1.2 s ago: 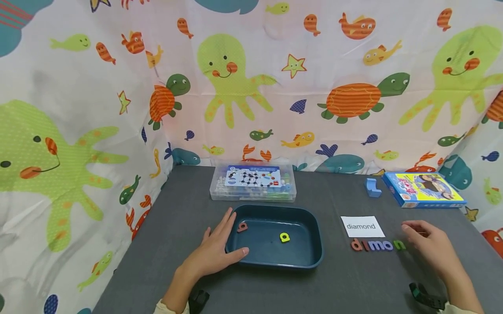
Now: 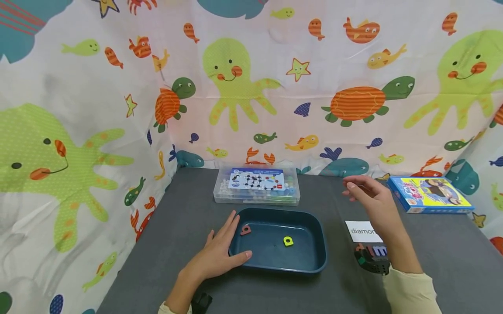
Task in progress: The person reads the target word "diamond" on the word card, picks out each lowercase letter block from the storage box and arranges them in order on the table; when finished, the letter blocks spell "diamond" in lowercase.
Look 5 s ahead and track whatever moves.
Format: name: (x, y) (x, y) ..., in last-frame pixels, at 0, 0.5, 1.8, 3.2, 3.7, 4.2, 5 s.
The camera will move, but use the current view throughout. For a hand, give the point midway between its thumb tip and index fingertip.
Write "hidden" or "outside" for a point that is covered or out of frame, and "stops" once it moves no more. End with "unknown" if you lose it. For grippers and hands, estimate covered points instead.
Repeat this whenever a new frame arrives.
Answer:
right hand: (347, 182) (320, 176) (284, 196) (285, 206) (300, 208) (344, 220) (358, 249)

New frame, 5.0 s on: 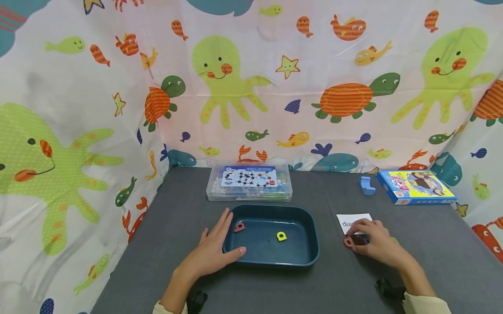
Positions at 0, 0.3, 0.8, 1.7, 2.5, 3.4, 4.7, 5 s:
yellow letter a block: (281, 235) (281, 235) (281, 235) (281, 235) (281, 235) (274, 241) (269, 218) (281, 214)
right hand: (348, 241) (345, 241) (357, 242) (316, 210) (269, 218) (271, 239) (270, 219) (281, 216)

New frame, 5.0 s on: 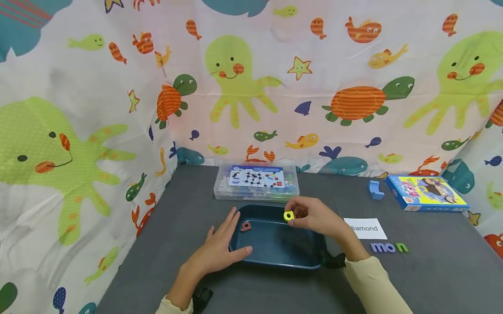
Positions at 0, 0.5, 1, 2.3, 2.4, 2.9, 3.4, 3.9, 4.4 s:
yellow letter a block: (288, 215) (311, 218) (339, 222) (366, 245) stops
right hand: (288, 217) (310, 218) (337, 221) (363, 248) (363, 248) (361, 238) (338, 197) (296, 186) (257, 205)

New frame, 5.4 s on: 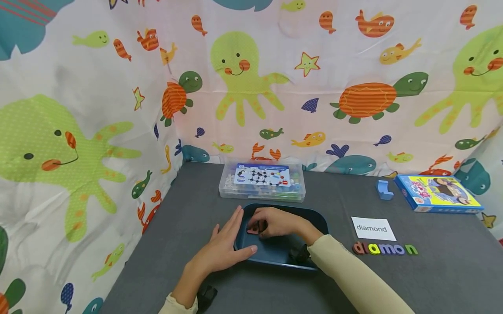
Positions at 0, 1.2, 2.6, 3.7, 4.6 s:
reddish letter d block: (253, 229) (254, 228) (315, 201) (396, 217) hidden
right hand: (255, 231) (256, 233) (314, 201) (396, 216) unknown

